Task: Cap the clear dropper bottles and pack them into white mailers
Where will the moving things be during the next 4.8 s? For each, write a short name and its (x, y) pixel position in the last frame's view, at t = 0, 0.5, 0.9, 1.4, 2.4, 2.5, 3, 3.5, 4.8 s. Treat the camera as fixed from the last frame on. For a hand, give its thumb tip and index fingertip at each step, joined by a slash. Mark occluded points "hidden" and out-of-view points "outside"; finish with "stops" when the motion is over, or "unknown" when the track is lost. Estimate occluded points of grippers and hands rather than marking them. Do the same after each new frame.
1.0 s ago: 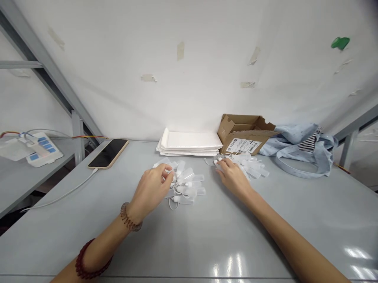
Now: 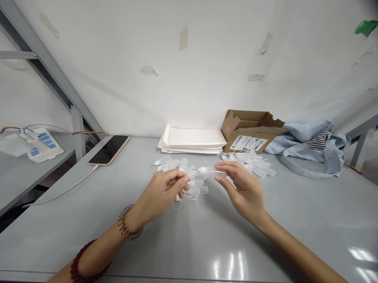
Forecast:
clear dropper bottle: (210, 171) (211, 177) (212, 177) (211, 177) (204, 184) (203, 184) (204, 181) (187, 170) hidden
clear dropper bottle: hidden hidden hidden hidden hidden hidden hidden (240, 174) (211, 182)
left hand: (190, 178)/(190, 188) (187, 178)/(193, 182) (187, 178)/(193, 182) (187, 180)/(193, 183) (184, 184)/(192, 190) (185, 184)/(192, 190) (186, 184)/(190, 189) (176, 172)/(177, 176) (189, 182)/(194, 186)
right hand: (220, 177)/(216, 170) (217, 179)/(214, 172) (218, 180)/(215, 173) (218, 180)/(213, 177) (216, 188)/(205, 183) (216, 188)/(205, 183) (213, 183)/(205, 176) (238, 172)/(241, 172) (208, 190)/(206, 182)

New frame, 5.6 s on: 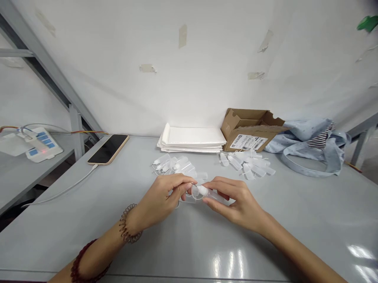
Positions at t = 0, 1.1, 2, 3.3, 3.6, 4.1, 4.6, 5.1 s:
clear dropper bottle: (211, 194) (213, 197) (214, 198) (198, 172) (191, 168) hidden hidden hidden
clear dropper bottle: (224, 159) (224, 159) (224, 159) hidden (223, 158) (224, 163) (217, 173) (215, 177)
left hand: (189, 183)/(198, 188) (189, 186)/(198, 193) (190, 191)/(198, 202) (181, 178)/(186, 181) (176, 174)/(180, 171) (175, 171)/(178, 169) (188, 179)/(191, 171) (189, 178)/(190, 178)
right hand: (206, 199)/(200, 191) (207, 201)/(202, 200) (206, 201)/(198, 202) (218, 169)/(214, 165) (224, 166)/(219, 161) (226, 165)/(220, 162) (220, 168)/(218, 162) (218, 172)/(214, 166)

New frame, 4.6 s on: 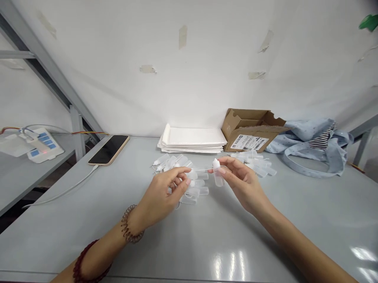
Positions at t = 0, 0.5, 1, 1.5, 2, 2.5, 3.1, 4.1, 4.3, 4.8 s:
clear dropper bottle: (218, 174) (216, 178) (213, 183) (210, 187) (210, 188) (211, 187) (210, 188) (210, 189) stops
left hand: (189, 180)/(192, 172) (189, 179)/(191, 178) (188, 177)/(190, 178) (190, 182)/(195, 185) (190, 183)/(194, 186) (192, 184)/(195, 189) (192, 182)/(194, 188) (193, 185)/(196, 191) (192, 186)/(195, 192) (192, 189)/(196, 194)
right hand: (221, 169)/(218, 162) (219, 172)/(215, 167) (212, 182)/(208, 178) (208, 189)/(205, 186) (208, 190)/(205, 187) (209, 189)/(206, 186) (209, 189)/(206, 187) (207, 191)/(205, 187) (206, 192)/(204, 189) (205, 194)/(202, 190)

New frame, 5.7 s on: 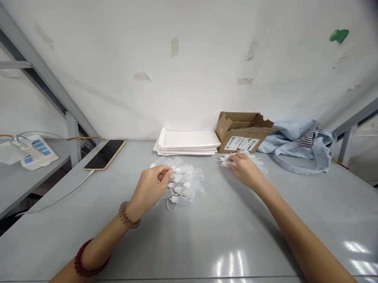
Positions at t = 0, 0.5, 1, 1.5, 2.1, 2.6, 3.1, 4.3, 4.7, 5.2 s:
clear dropper bottle: (230, 161) (223, 165) (213, 175) (206, 184) (203, 187) (203, 187) (203, 188) (199, 193) (201, 188) (198, 191)
left hand: (172, 171)/(174, 173) (179, 176)/(181, 177) (191, 193)/(195, 202) (184, 183)/(192, 186) (187, 186)/(194, 191) (187, 186)/(194, 191) (188, 189)/(194, 194) (188, 192)/(194, 198) (189, 194)/(196, 189) (188, 191)/(194, 196)
right hand: (231, 164)/(228, 163) (219, 168)/(216, 160) (209, 180)/(206, 173) (207, 186)/(200, 182) (205, 190)/(196, 184) (205, 190)/(198, 185) (206, 190)/(199, 186) (209, 194)/(195, 191) (205, 190)/(195, 185) (209, 193)/(195, 189)

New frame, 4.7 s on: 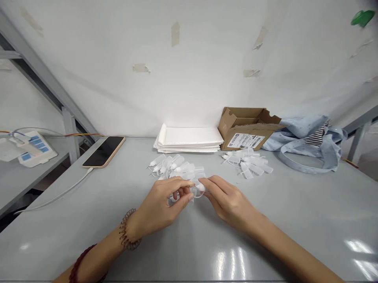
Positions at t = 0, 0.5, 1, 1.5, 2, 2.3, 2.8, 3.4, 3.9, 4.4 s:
clear dropper bottle: (203, 188) (200, 191) (198, 175) (185, 166) hidden hidden hidden hidden hidden hidden
clear dropper bottle: hidden hidden hidden (230, 157) (219, 159) (214, 169) (213, 169) (205, 179) stops
left hand: (190, 194)/(197, 189) (189, 191)/(196, 196) (183, 180)/(185, 188) (173, 168)/(173, 172) (181, 174)/(182, 176) (192, 189)/(195, 180) (188, 181)/(189, 184) (181, 179)/(188, 178) (181, 180)/(189, 179) (182, 180)/(192, 180)
right hand: (208, 190)/(197, 185) (211, 193)/(197, 189) (214, 178)/(209, 166) (234, 162)/(231, 160) (224, 160)/(221, 156) (220, 165)/(214, 168) (218, 166)/(213, 171) (212, 175)/(208, 178) stops

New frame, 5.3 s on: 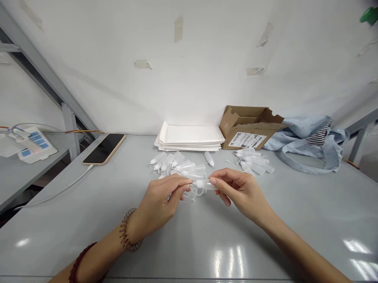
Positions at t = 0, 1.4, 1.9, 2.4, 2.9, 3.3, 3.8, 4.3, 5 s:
clear dropper bottle: (206, 184) (210, 182) (204, 174) hidden hidden hidden hidden hidden hidden
clear dropper bottle: (209, 159) (209, 159) (209, 159) (211, 157) (218, 161) (220, 172) (210, 181) (206, 187) (206, 188)
left hand: (184, 185)/(194, 185) (187, 185)/(193, 182) (181, 176)/(183, 180) (169, 160)/(168, 163) (171, 162)/(170, 158) (185, 172)/(186, 164) (185, 176)/(190, 180) (188, 182)/(194, 187) (189, 185)/(196, 190)
right hand: (211, 180)/(209, 185) (216, 176)/(208, 181) (217, 170)/(208, 167) (227, 170)/(206, 162) (224, 163)/(212, 161) (222, 167)/(211, 161) (209, 180)/(198, 177) (205, 186)/(193, 184) (204, 188)/(193, 186)

